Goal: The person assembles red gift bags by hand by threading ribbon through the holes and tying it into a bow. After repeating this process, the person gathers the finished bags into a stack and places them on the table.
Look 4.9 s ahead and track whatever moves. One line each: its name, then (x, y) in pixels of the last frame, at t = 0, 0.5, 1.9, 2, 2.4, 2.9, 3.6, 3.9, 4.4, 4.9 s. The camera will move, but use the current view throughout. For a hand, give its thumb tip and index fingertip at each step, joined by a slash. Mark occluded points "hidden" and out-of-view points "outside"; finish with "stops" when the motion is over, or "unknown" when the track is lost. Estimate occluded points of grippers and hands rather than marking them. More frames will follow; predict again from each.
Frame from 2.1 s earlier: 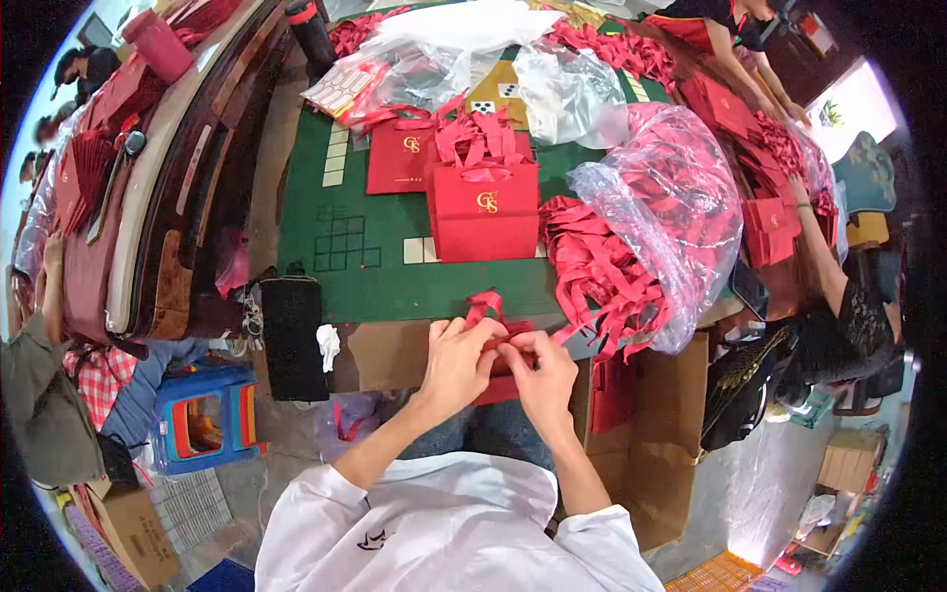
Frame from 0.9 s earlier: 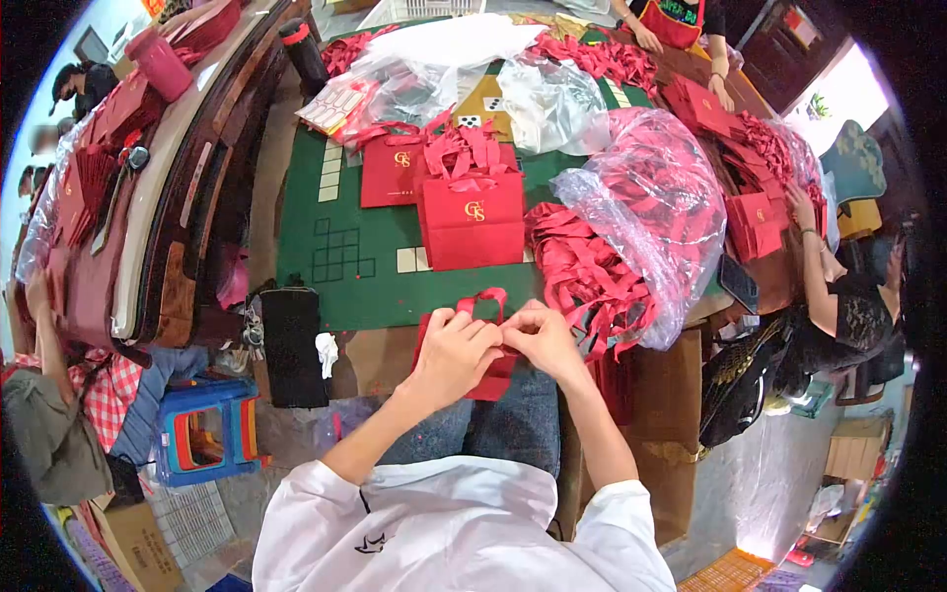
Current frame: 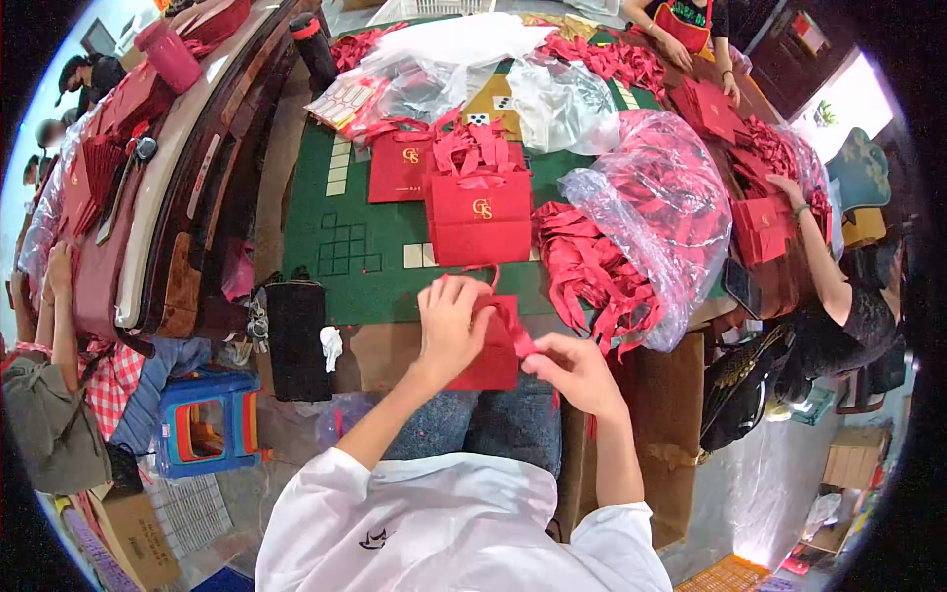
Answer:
red gift bag with gold logo: (476, 343) (470, 342) (462, 338) (464, 338) (465, 340) (469, 343) (477, 344) (474, 343) (481, 354) (485, 361)
red ribbon handle: (519, 337) (519, 344) (494, 336) (490, 323) (479, 315) (466, 318) (466, 327) (479, 353) (494, 382) (493, 370)
left hand: (487, 308)/(482, 294) (522, 382)/(529, 372) (436, 318)/(427, 299) (431, 313)/(425, 291) (438, 318)/(436, 296) (443, 322)/(443, 308) (448, 321)/(448, 309) (460, 327)/(449, 311) (472, 344)/(467, 338) (463, 333)/(455, 323)
right hand: (528, 361)/(525, 358) (517, 313)/(508, 304) (502, 383)/(500, 371) (481, 367)/(478, 351) (466, 321)/(472, 315) (463, 324)/(468, 319) (460, 326)/(470, 317) (481, 312)/(482, 303) (475, 328)/(477, 327) (494, 279)/(498, 275)

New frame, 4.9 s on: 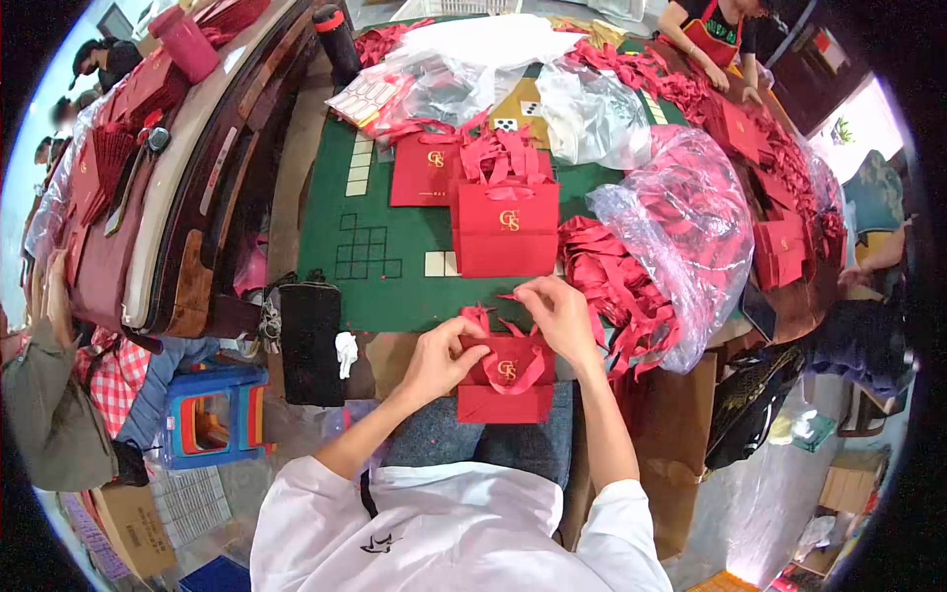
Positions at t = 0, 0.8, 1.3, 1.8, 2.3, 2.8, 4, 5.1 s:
red gift bag with gold logo: (505, 377) (501, 376) (500, 379) (507, 376) (471, 372) (495, 217) (506, 227) (506, 227)
red ribbon handle: (512, 386) (505, 385) (505, 390) (521, 380) (480, 319) hidden hidden hidden
left hand: (484, 347)/(476, 337) (504, 318)/(493, 313) (507, 330)/(500, 322) (492, 396)/(476, 340) (454, 392)/(432, 333) (482, 228)/(438, 192) (469, 337)/(452, 307) (471, 326)/(457, 299)
right hand: (519, 294)/(522, 291) (518, 312)/(517, 304) (516, 324)/(510, 320) (543, 304)/(540, 307) (542, 308)/(546, 302) (525, 334)/(529, 328) (526, 332)/(528, 327) (519, 347)/(522, 333)

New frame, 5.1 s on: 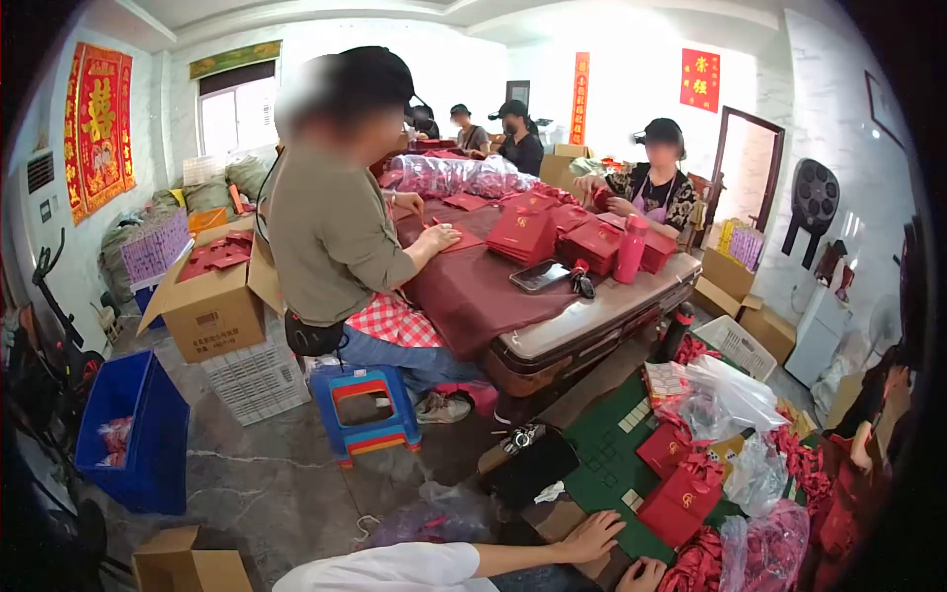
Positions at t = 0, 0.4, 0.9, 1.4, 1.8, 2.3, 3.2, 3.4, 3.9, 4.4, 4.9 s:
left hand: (615, 541)/(626, 521) (618, 536)/(629, 515) (620, 535)/(632, 515) (618, 535)/(631, 516) (642, 520)/(643, 494) (660, 514)/(653, 480) unknown
right hand: (642, 559)/(648, 555) (650, 560)/(658, 554) (644, 563)/(652, 556) (643, 562)/(651, 557) (688, 537)/(702, 530) (701, 523)/(706, 523) (691, 510)/(708, 508) (692, 511)/(707, 511) (692, 512)/(709, 509) (689, 510)/(706, 512) (700, 494)/(727, 493)

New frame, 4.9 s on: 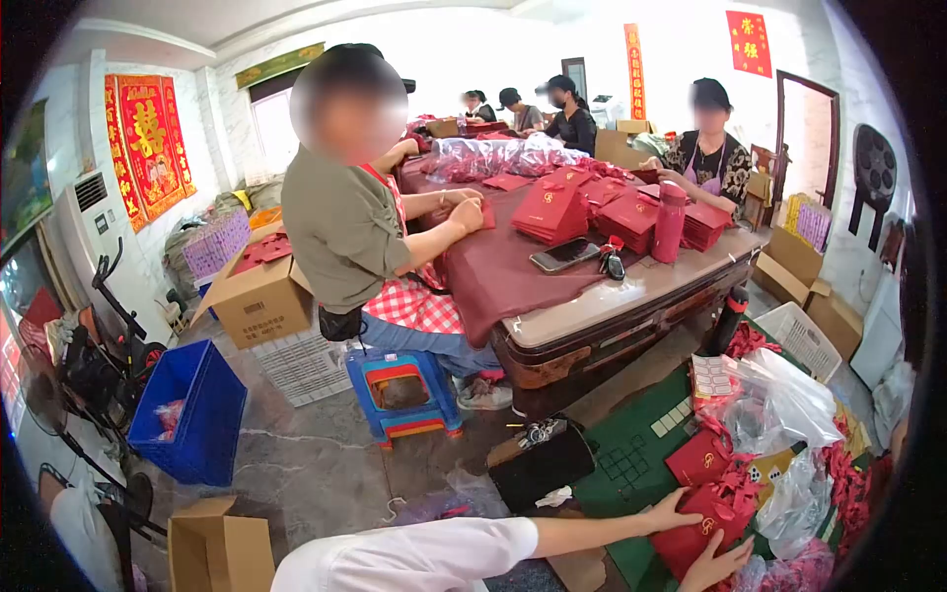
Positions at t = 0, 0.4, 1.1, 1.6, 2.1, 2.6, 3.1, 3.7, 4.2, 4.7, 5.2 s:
stack of red gift bags: (701, 531) (696, 531) (696, 531) (696, 531) (696, 531) (696, 531) (697, 534) (697, 532) (679, 528) (655, 521) (651, 537)
left hand: (700, 520)/(691, 491) (590, 567)/(594, 524) (514, 570)/(498, 532) (541, 546)/(533, 506) (544, 535)/(538, 497) (630, 550)/(639, 522) (699, 525)/(703, 502) (707, 519)/(710, 509) (653, 519)/(666, 521) (615, 534)/(631, 537) (618, 549)/(627, 534)
right hand: (721, 526)/(753, 529) (518, 546)/(535, 539) (488, 530)/(487, 520) (499, 524)/(499, 514) (519, 533)/(519, 523) (681, 568)/(691, 562) (714, 538)/(733, 540) (714, 533)/(724, 540) (680, 539)/(735, 521) (617, 567)/(681, 542) (650, 567)/(671, 557)

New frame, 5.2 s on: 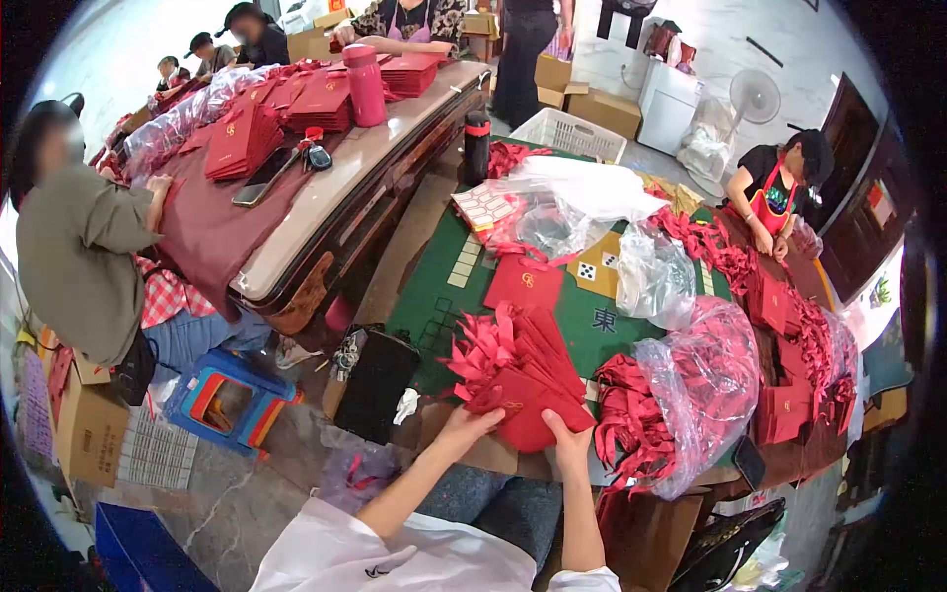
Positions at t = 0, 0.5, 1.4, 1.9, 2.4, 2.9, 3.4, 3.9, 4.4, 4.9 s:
left hand: (502, 413)/(499, 392) (484, 341)/(483, 311) (515, 366)/(520, 332) (487, 371)/(496, 349) (484, 416)/(491, 387) (501, 422)/(491, 379) (503, 396)/(501, 362) (500, 376)/(503, 361) (511, 354)/(521, 340) (511, 339)/(524, 320)
right hand: (545, 413)/(558, 391) (541, 423)/(552, 401) (536, 426)/(570, 396) (533, 428)/(568, 398) (533, 430)/(569, 400) (541, 430)/(573, 401) (536, 432)/(570, 402) stops

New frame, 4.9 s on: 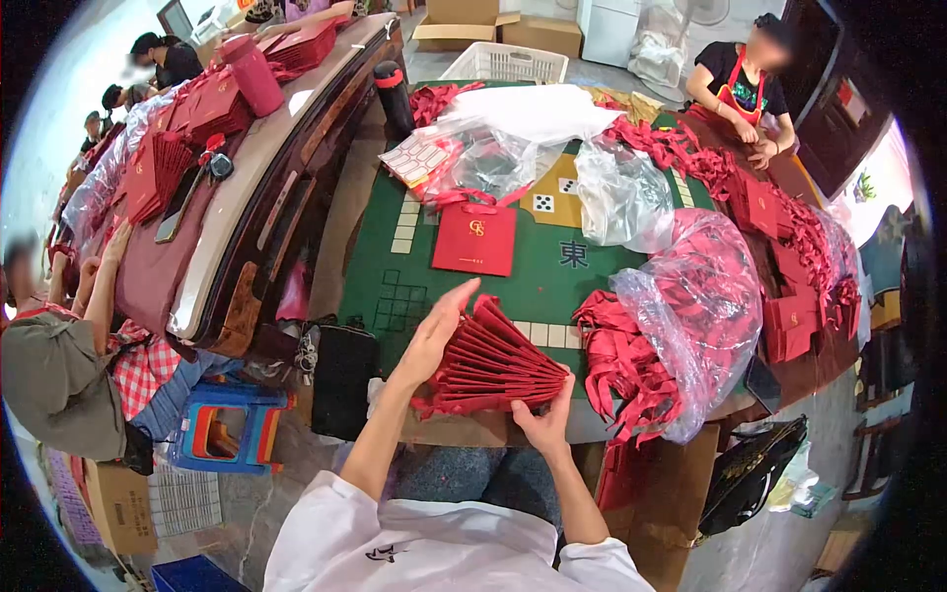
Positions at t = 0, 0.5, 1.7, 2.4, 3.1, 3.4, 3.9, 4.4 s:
red gift bag with gold logo: (473, 238) (473, 238) (473, 238) (490, 262) (498, 281) (497, 282) (514, 308) (520, 345)
left hand: (455, 309)/(470, 281) (466, 444)/(463, 334) (439, 267)/(422, 254) (466, 288)/(458, 290) (473, 286)/(457, 261) (490, 260)/(498, 222) (498, 284)/(505, 272) (504, 337)/(507, 342)

